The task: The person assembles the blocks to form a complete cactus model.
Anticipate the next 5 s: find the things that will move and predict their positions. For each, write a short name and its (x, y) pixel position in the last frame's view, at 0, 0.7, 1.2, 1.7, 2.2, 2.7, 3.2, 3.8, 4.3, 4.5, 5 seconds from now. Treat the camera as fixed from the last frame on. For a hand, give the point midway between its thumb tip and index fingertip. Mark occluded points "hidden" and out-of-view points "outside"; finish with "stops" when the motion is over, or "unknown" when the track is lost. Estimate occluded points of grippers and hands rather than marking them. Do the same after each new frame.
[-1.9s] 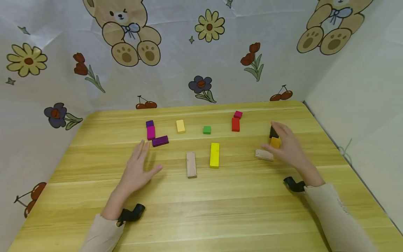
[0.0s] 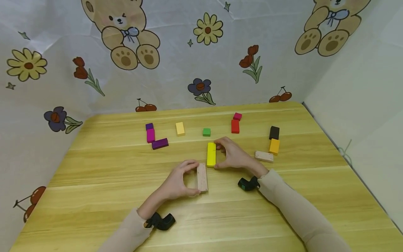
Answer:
long natural wood block: (202, 178) (207, 185) stops
small green block: (207, 132) (207, 132) (207, 132) (207, 132) (207, 132) (207, 132) (206, 131) (205, 134) (203, 140) stops
left hand: (202, 178) (207, 186) (207, 186) (207, 186) (208, 177) (209, 174) (209, 174) unknown
right hand: (216, 155) (210, 155) (210, 155) (209, 156) (212, 142) (211, 129) (211, 130) (209, 132) (208, 138) stops

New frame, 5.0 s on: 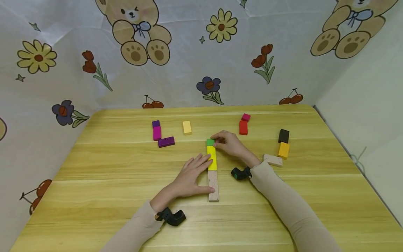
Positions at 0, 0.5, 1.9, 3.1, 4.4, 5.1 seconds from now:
short natural wood block: (273, 160) (273, 160) (273, 160) (259, 155) (225, 152) (224, 152)
right hand: (215, 142) (218, 139) (282, 161) (269, 157) (233, 153) (233, 152)

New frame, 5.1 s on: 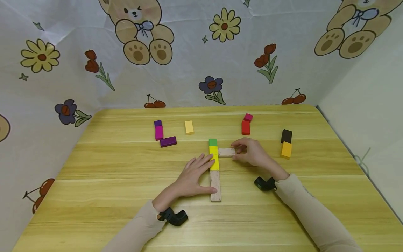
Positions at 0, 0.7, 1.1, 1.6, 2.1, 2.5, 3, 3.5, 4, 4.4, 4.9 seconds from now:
orange block: (286, 150) (286, 150) (286, 149) (285, 149) (285, 150) (278, 146) (247, 136) (234, 138) (234, 140) stops
right hand: (236, 152) (283, 144) (294, 149) (292, 150) (291, 152) (283, 147) (253, 137) (240, 139) (239, 142) (239, 143) (242, 140)

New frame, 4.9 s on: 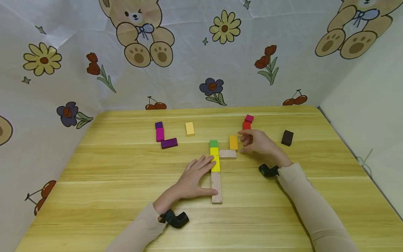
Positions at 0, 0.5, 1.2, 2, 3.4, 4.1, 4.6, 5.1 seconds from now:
red block: (246, 126) (246, 126) (246, 129) (234, 128) stops
right hand: (242, 142) (252, 129) (251, 129) (239, 128) (237, 129) (236, 134) (234, 143) (233, 144)

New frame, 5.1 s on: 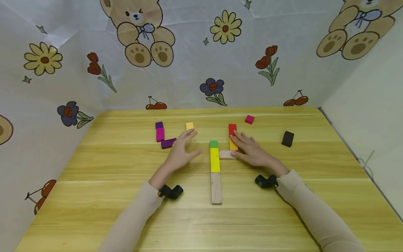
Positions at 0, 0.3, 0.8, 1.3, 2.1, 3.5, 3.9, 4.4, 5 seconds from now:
pale yellow block: (190, 127) (190, 127) (190, 127) (191, 128) (214, 130) (214, 134) stops
left hand: (202, 142) (192, 126) (191, 128) (192, 128) (215, 131) (215, 135) (215, 132) (217, 150) (218, 168)

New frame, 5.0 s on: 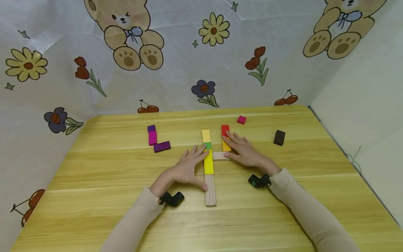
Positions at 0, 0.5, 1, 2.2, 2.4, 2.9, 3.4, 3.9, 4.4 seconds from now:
small pink block: (242, 120) (242, 120) (241, 119) (218, 112) (210, 116) (205, 125) stops

